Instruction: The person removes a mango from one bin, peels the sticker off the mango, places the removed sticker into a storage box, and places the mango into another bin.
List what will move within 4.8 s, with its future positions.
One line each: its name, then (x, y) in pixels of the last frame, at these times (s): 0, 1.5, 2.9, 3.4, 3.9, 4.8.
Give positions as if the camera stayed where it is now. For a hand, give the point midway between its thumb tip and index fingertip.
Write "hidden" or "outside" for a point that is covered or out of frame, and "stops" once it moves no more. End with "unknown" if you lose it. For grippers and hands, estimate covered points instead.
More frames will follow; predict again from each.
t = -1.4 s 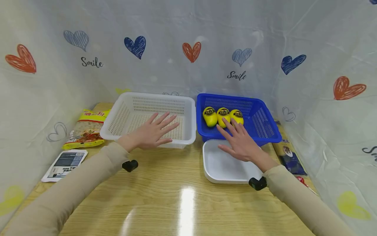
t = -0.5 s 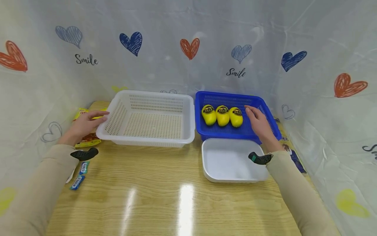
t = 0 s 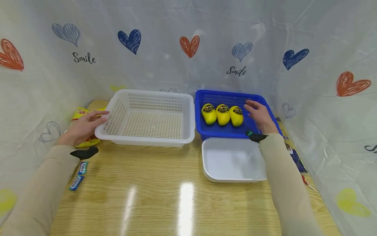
yellow mango: (236, 116) (238, 117) (194, 161) (178, 178) (179, 168) (178, 168)
black and gold sticker: (237, 111) (239, 111) (197, 156) (180, 172) (180, 164) (180, 162)
right hand: (245, 103) (234, 114) (193, 158) (174, 174) (174, 165) (177, 160)

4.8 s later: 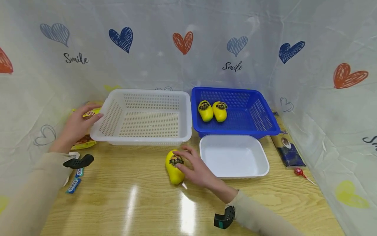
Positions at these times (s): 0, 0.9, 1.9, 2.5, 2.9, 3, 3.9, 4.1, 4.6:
black and gold sticker: (176, 161) (175, 160) (175, 161) (175, 161) (176, 159) (178, 156) (215, 149) (216, 150) (214, 157)
left hand: (101, 110) (172, 164) stops
right hand: (174, 159) (176, 155) (177, 156) (175, 158) (172, 159) (175, 156) (213, 145) (214, 148) (212, 154)

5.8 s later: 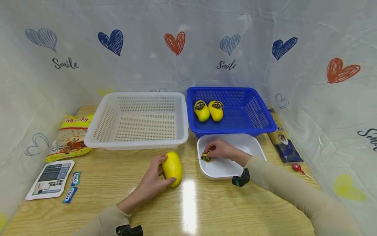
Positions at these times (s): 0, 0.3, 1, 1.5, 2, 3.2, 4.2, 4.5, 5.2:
yellow mango: (172, 169) (172, 169) (172, 169) (174, 169) (174, 170) (172, 173) (192, 140) (182, 119) (156, 127)
left hand: (169, 168) (169, 168) (169, 167) (172, 167) (170, 168) (92, 125) stops
right hand: (205, 156) (205, 156) (204, 156) (201, 152) (177, 164) (165, 174) (189, 136) (179, 112) (150, 119)

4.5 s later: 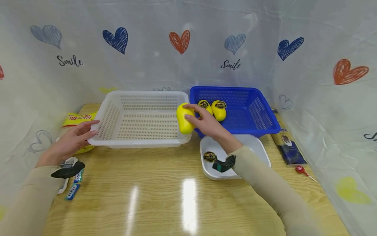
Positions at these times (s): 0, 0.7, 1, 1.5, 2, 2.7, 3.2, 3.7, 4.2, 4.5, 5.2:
yellow mango: (186, 118) (158, 126) stops
yellow mango: (219, 110) (219, 110) (219, 110) (219, 110) (219, 110) (219, 110) (219, 110) (219, 111) (224, 114) (223, 112) (201, 142)
black and gold sticker: (221, 105) (221, 105) (221, 105) (221, 105) (221, 105) (221, 105) (221, 105) (221, 105) (226, 107) (225, 105) (204, 136)
right hand: (182, 111) (153, 118) (154, 121) (154, 118) (177, 103) (239, 113) (224, 104) (216, 108) (221, 108) (219, 106) (198, 140)

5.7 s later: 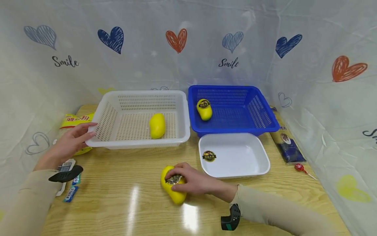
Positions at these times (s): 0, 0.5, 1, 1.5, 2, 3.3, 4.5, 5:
yellow mango: (173, 185) (169, 173) stops
black and gold sticker: (174, 179) (170, 167) (169, 167) (168, 167) (169, 165) (191, 147) (225, 154) (225, 155)
right hand: (167, 185) (163, 172) (167, 162) (170, 162) (170, 162) (193, 147) (224, 154) (224, 155)

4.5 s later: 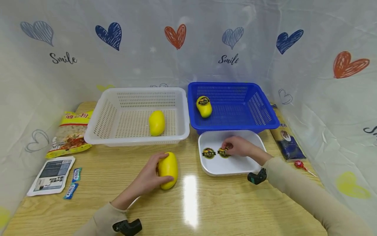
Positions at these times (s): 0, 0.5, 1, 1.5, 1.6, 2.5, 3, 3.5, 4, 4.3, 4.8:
yellow mango: (168, 170) (168, 171) (169, 169) (175, 169) (176, 169) (171, 167) (171, 167) (171, 168) (171, 118) (169, 117) (160, 123)
left hand: (169, 166) (170, 167) (171, 165) (174, 164) (174, 164) (96, 119) (91, 123) stops
right hand: (224, 152) (223, 153) (216, 152) (190, 159) (184, 160) (168, 163) (165, 164) (164, 164) (165, 111) (161, 114) (154, 116)

